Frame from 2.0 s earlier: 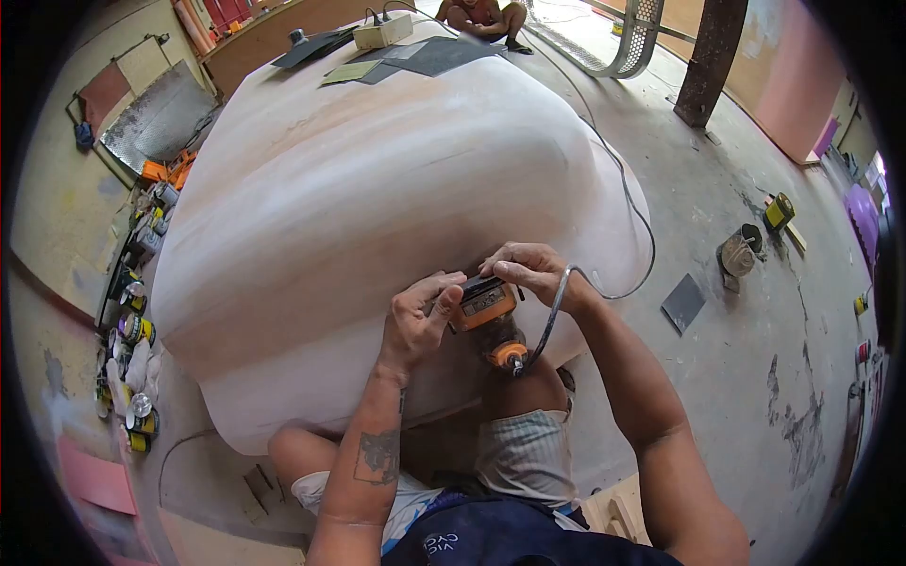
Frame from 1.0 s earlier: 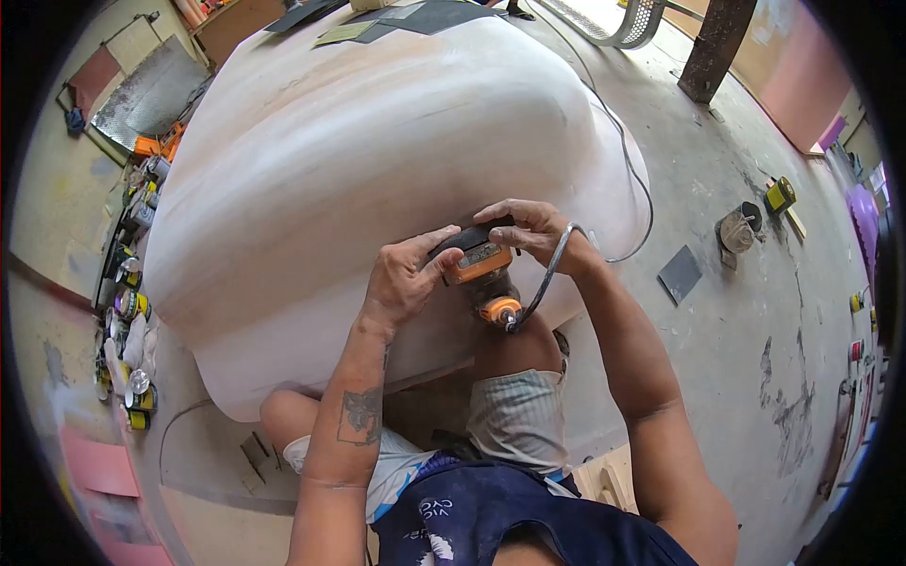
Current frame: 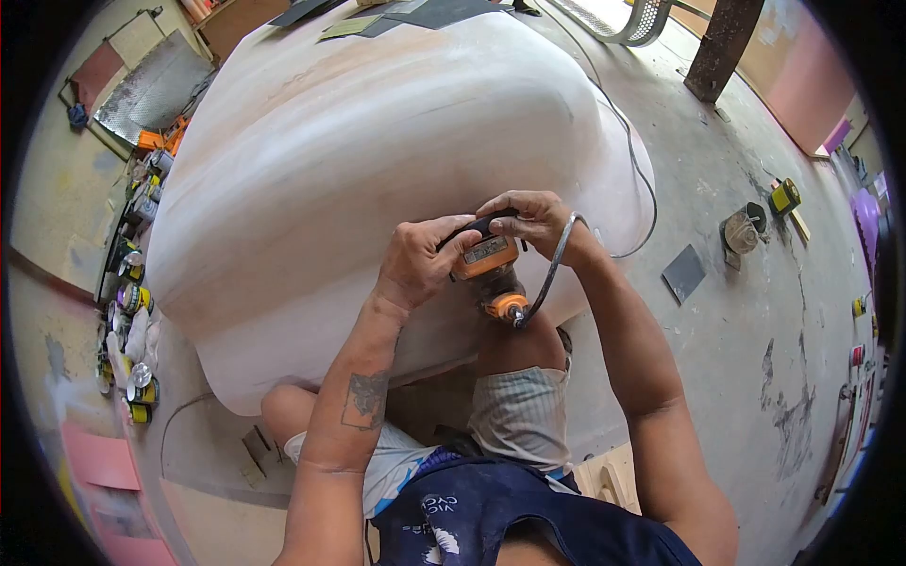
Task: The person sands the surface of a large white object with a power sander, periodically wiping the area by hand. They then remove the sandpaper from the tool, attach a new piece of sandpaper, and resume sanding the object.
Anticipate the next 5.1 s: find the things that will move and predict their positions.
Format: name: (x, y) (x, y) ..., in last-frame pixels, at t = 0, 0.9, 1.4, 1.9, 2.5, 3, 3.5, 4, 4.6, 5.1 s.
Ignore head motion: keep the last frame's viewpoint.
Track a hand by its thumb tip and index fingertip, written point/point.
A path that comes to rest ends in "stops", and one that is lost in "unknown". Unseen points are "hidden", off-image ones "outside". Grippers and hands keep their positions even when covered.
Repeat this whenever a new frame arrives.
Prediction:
black sandpaper piece: (478, 226) (478, 228) (479, 225) (479, 230) (477, 230) (482, 227) (471, 237) (478, 235) (503, 219) (503, 221)
left hand: (478, 236)/(474, 221) (468, 243)/(466, 224) (469, 233)/(464, 221) (465, 243)/(465, 224) (464, 241)/(463, 222) (466, 241)/(463, 219) (455, 232)/(460, 226) (465, 234)/(461, 225) (504, 221)/(499, 211) (507, 227)/(502, 213)
right hand: (489, 226)/(482, 216) (490, 227)/(481, 217) (493, 224)/(480, 210) (496, 227)/(482, 214) (504, 224)/(494, 216) (497, 232)/(485, 222) (494, 237)/(480, 228) (496, 234)/(486, 227) (523, 236)/(519, 204) (518, 247)/(504, 210)

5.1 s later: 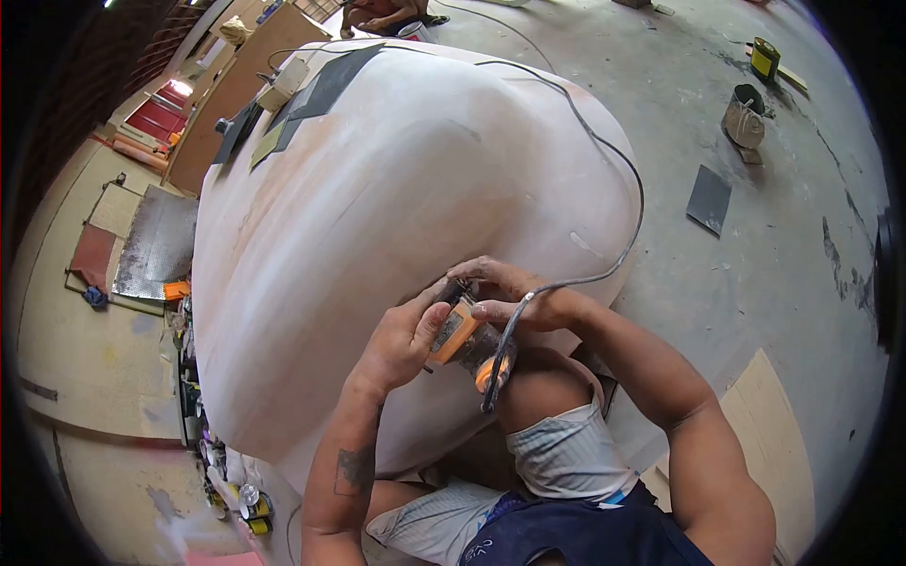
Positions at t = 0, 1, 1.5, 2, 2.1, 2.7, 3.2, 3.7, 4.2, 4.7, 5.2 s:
orange and grey power sander: (467, 340) (467, 336) (463, 334) (350, 436) (320, 458) (282, 473) (313, 505) (472, 433) (467, 222) (358, 253) (244, 384)
black sandpaper piece: (449, 293) (448, 296) (437, 307) (301, 442) (268, 467) (231, 481) (275, 490) (435, 413) (400, 185) hidden hidden
left hand: (447, 304)/(450, 281) (446, 305)/(448, 283) (473, 354)/(444, 296) (377, 466)/(315, 409) (346, 484)/(294, 438) (305, 497)/(265, 468) (362, 527)/(224, 459) (456, 526)/(333, 452) (332, 424)/(275, 383) (238, 371)/(222, 358) (217, 425)/(219, 371)
right hand: (473, 314)/(451, 277) (471, 300)/(452, 275) (571, 356)/(569, 336) unknown

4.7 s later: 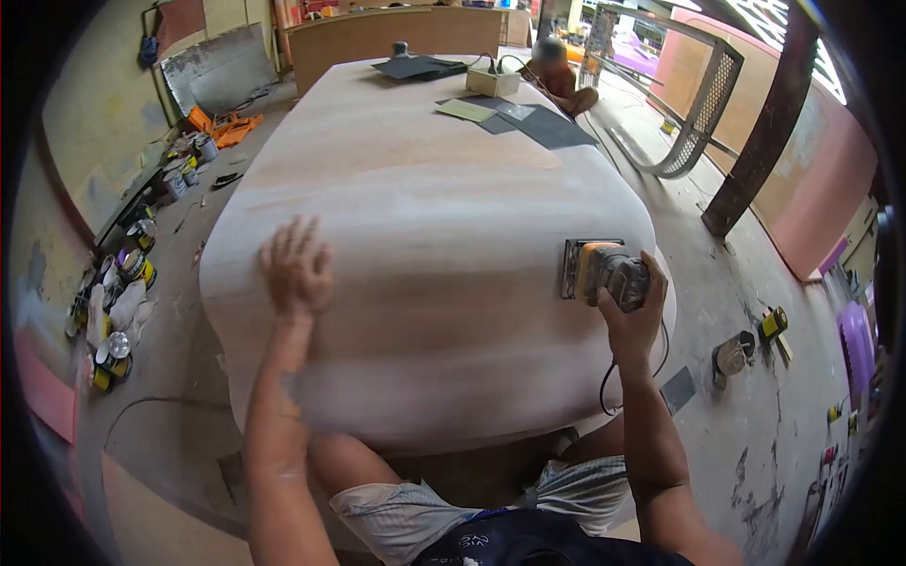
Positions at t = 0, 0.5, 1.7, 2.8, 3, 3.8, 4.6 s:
orange and grey power sander: (603, 275) (416, 275) (354, 281) (496, 263) (385, 281) (576, 259) (287, 278)
left hand: (328, 248)/(315, 221) (389, 289)/(391, 239) (317, 257)/(331, 268) (552, 226)/(531, 237) (383, 233)/(385, 245) (636, 226)/(615, 234) (266, 227)/(281, 252)
right hand: (605, 295)/(642, 256) (384, 316)/(381, 271) (331, 325)/(326, 272) (487, 298)/(520, 233) (373, 308)/(382, 250) (579, 288)/(607, 231) (275, 307)/(272, 251)

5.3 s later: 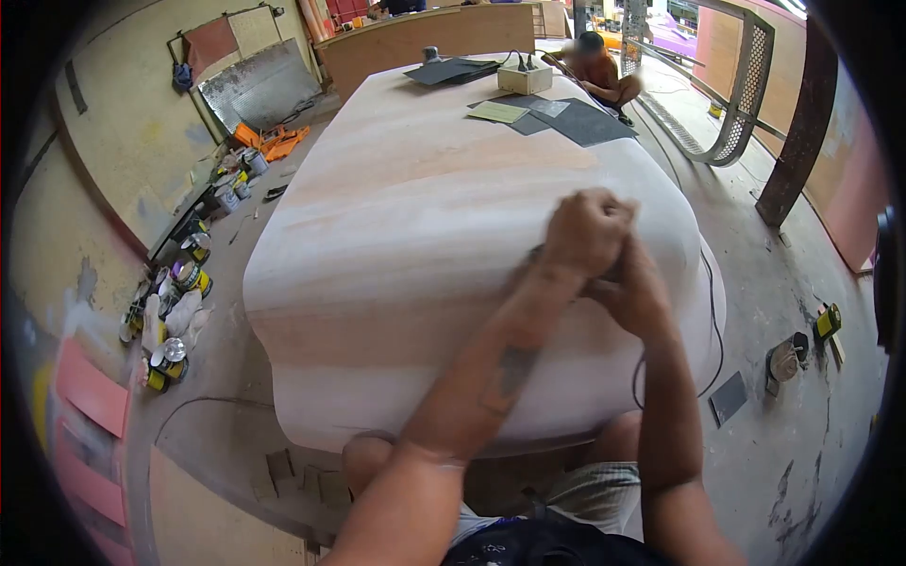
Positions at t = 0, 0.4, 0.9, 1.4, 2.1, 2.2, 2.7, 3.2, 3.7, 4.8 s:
orange and grey power sander: (573, 263) (592, 250) (306, 283) (438, 247) (606, 241) (543, 248) (321, 279) (581, 250) (562, 241) (339, 277)
left hand: (632, 204)/(612, 217) (651, 203)/(631, 213) (275, 238)/(289, 259) (447, 177)/(445, 207) (663, 188)/(642, 201) (598, 182)/(578, 199) (304, 222)/(315, 248) (637, 191)/(616, 203) (615, 177)/(598, 193) (339, 193)/(344, 214)
right hand: (576, 286)/(606, 218) (590, 277)/(616, 215) (285, 309)/(285, 260) (422, 270)/(446, 215) (615, 263)/(630, 205) (548, 268)/(568, 203) (309, 305)/(313, 251) (589, 271)/(606, 212) (568, 255)/(584, 200) (329, 277)/(346, 230)

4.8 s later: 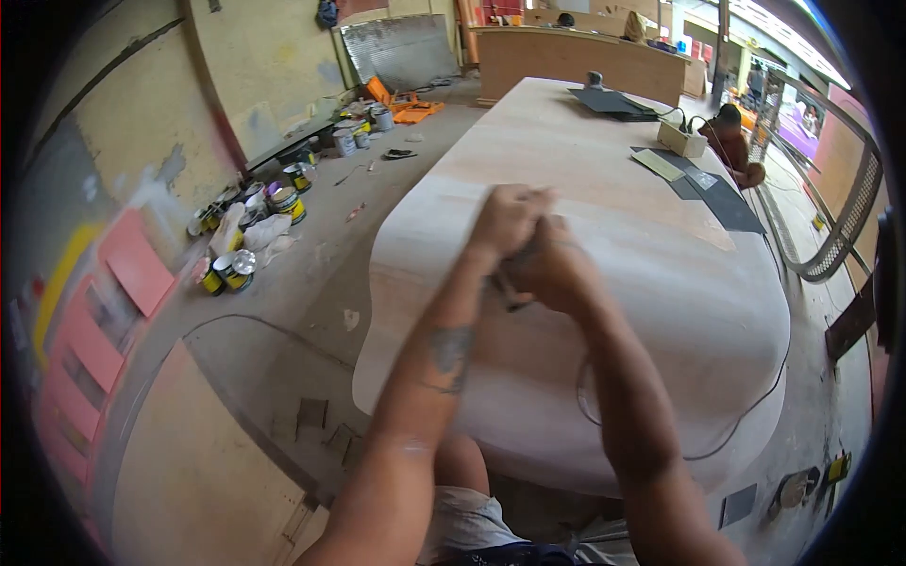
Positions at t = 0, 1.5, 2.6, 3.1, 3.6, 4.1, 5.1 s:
orange and grey power sander: (517, 272) (428, 241) (718, 309) (439, 238) (624, 275) (781, 328) (663, 285)
left hand: (551, 193)/(540, 213) (443, 165)/(443, 190) (762, 250)/(739, 257) (449, 160)/(448, 184) (654, 195)/(642, 220) (820, 284)/(804, 294) (695, 210)/(682, 232)
right hand: (510, 269)/(536, 229) (412, 236)/(437, 188) (717, 299)/(729, 259) (423, 235)/(440, 196) (618, 267)/(637, 226) (786, 318)/(797, 299) (659, 278)/(676, 237)

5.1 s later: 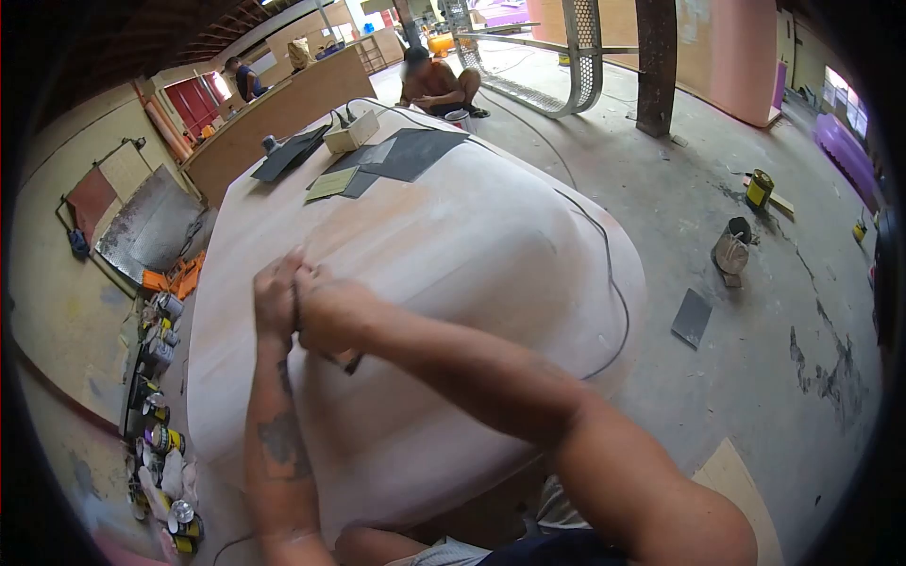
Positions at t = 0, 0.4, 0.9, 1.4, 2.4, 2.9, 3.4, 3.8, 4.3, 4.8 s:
orange and grey power sander: (328, 333) (486, 221) (404, 268) (229, 399) (313, 341) (218, 429) (187, 438) (290, 368) (408, 310) (226, 433)
left hand: (297, 248)/(308, 272) (488, 137)/(486, 155) (398, 177)/(400, 191) (188, 335)/(201, 346) (270, 264)/(290, 276) (170, 375)/(186, 382) (147, 395)/(162, 399) (243, 295)/(259, 313) (394, 216)/(394, 239) (182, 378)/(199, 383)
right hand: (314, 336)/(313, 279) (474, 207)/(483, 175) (375, 254)/(376, 215) (201, 408)/(205, 380) (297, 351)/(292, 305) (208, 435)/(195, 402) (178, 447)/(179, 423) (281, 369)/(268, 330) (394, 315)/(387, 260) (219, 443)/(208, 408)

